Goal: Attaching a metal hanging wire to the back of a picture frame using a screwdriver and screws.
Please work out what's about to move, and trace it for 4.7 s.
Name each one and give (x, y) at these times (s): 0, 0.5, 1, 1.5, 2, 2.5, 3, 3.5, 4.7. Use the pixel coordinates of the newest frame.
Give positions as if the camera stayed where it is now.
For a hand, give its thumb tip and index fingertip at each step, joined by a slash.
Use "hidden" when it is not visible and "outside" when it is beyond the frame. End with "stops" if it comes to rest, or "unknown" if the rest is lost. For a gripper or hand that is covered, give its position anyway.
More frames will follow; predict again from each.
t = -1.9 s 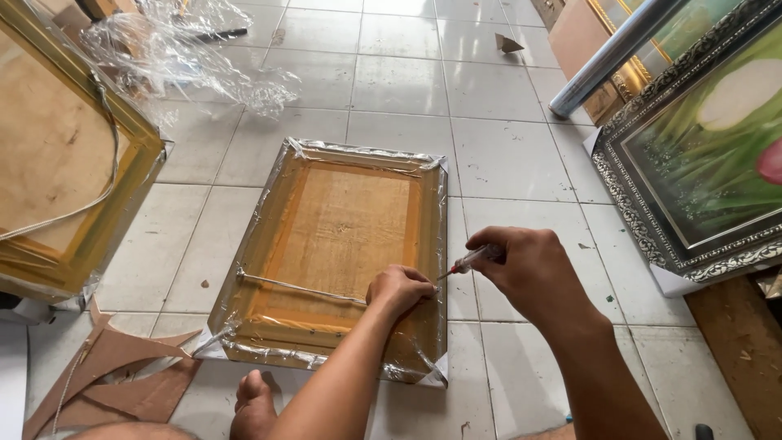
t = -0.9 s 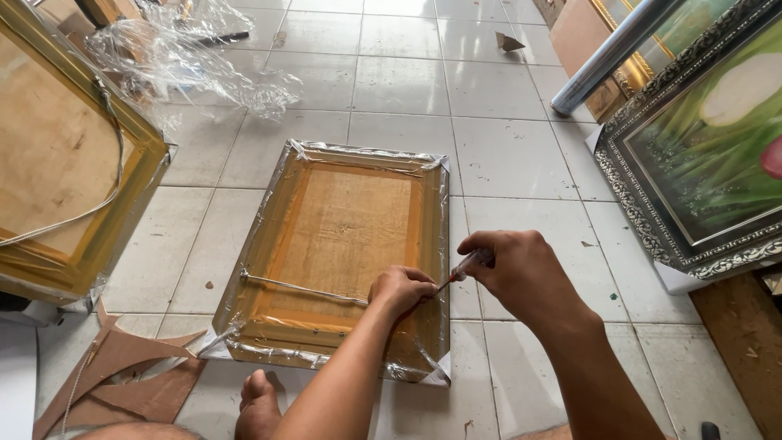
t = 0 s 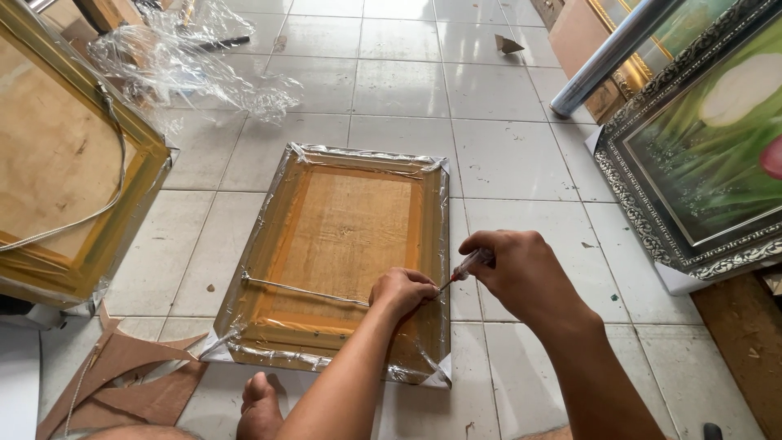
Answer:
screwdriver with clear and red handle: (464, 268) (463, 266) (462, 266) (461, 272) (448, 274) (453, 287) (463, 273) (461, 277) (460, 280)
left hand: (432, 295)/(433, 287) (433, 294)/(434, 287) (433, 294)/(434, 288) (434, 298)/(435, 290) (436, 301)/(434, 296) (380, 390)/(381, 301) (380, 381)/(386, 303) (377, 379)/(385, 310) (378, 387)/(389, 309)
right hand: (473, 270)/(465, 254) (472, 269)/(462, 252) (472, 269)/(462, 256) (472, 272)/(464, 262) (452, 278)/(463, 280) (456, 284)/(450, 286) (458, 287)/(448, 260) (467, 283)/(454, 262) (475, 282)/(463, 289)

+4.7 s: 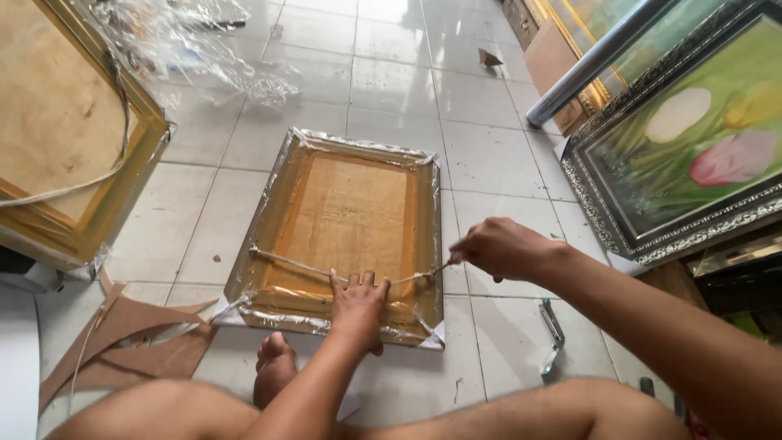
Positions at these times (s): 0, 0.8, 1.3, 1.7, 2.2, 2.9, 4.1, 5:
metal hanging wire: (338, 277) (340, 282) (342, 286) (342, 288) (343, 289) (344, 291) (342, 294) (344, 298)
left hand: (372, 355)/(383, 287) (371, 327)/(390, 294) (373, 322)/(391, 296) (369, 328)/(389, 298) (373, 356)/(386, 298) (374, 362)/(387, 305) stops
right hand: (469, 259)/(457, 266) (483, 270)/(456, 244) (488, 259)/(456, 245) (475, 255)/(453, 242) (484, 254)/(462, 249) (465, 240)/(474, 246) (473, 257)/(455, 239) (465, 252)/(467, 259)

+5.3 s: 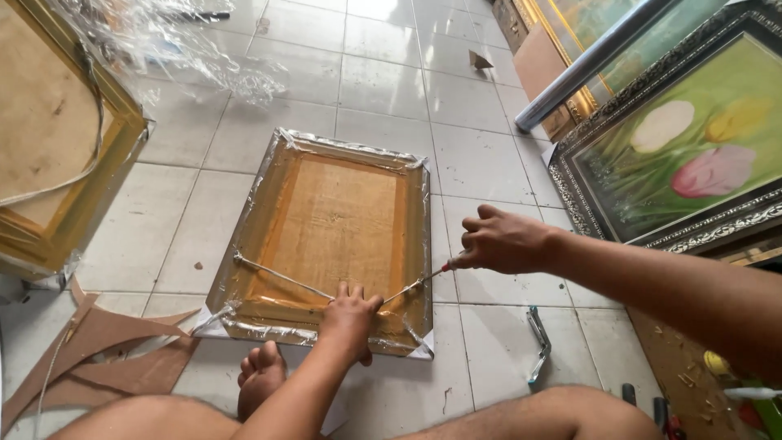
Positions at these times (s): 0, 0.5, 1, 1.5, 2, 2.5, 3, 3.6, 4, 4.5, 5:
left hand: (364, 358)/(373, 305) (361, 358)/(374, 308) (366, 342)/(382, 307) (367, 344)/(380, 310) (361, 357)/(377, 312) (361, 319)/(378, 310) (363, 318)/(381, 311) (364, 351)/(377, 315) (368, 317)/(383, 313) stops
right hand: (473, 261)/(456, 261) (474, 257)/(459, 246) (452, 255)/(459, 250) (461, 260)/(458, 264) (459, 274)/(447, 274) (465, 260)/(452, 265) (447, 270)/(450, 264) (449, 268)/(448, 268) (468, 263)/(456, 270) (460, 273)/(458, 260) (458, 269)/(453, 267)

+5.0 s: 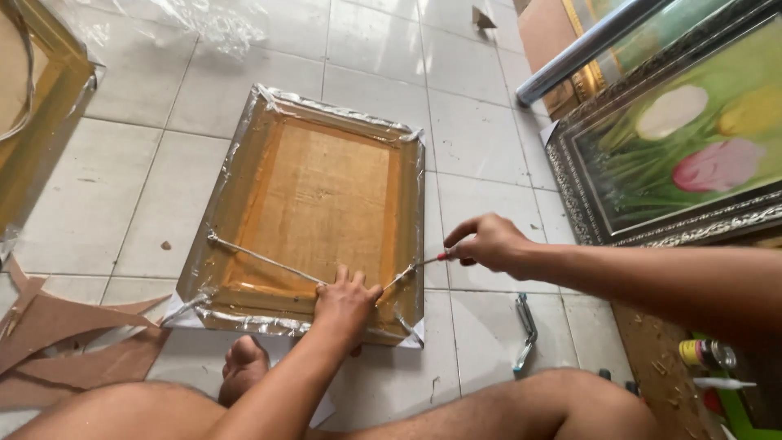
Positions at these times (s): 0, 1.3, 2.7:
screwdriver with clear and red handle: (448, 255) (450, 264) (563, 289)
left hand: (365, 299)/(376, 299) (361, 298)/(375, 299) (355, 349)/(367, 287)
right hand: (457, 255)/(451, 253) (456, 265)/(445, 268) (564, 317)/(552, 310)

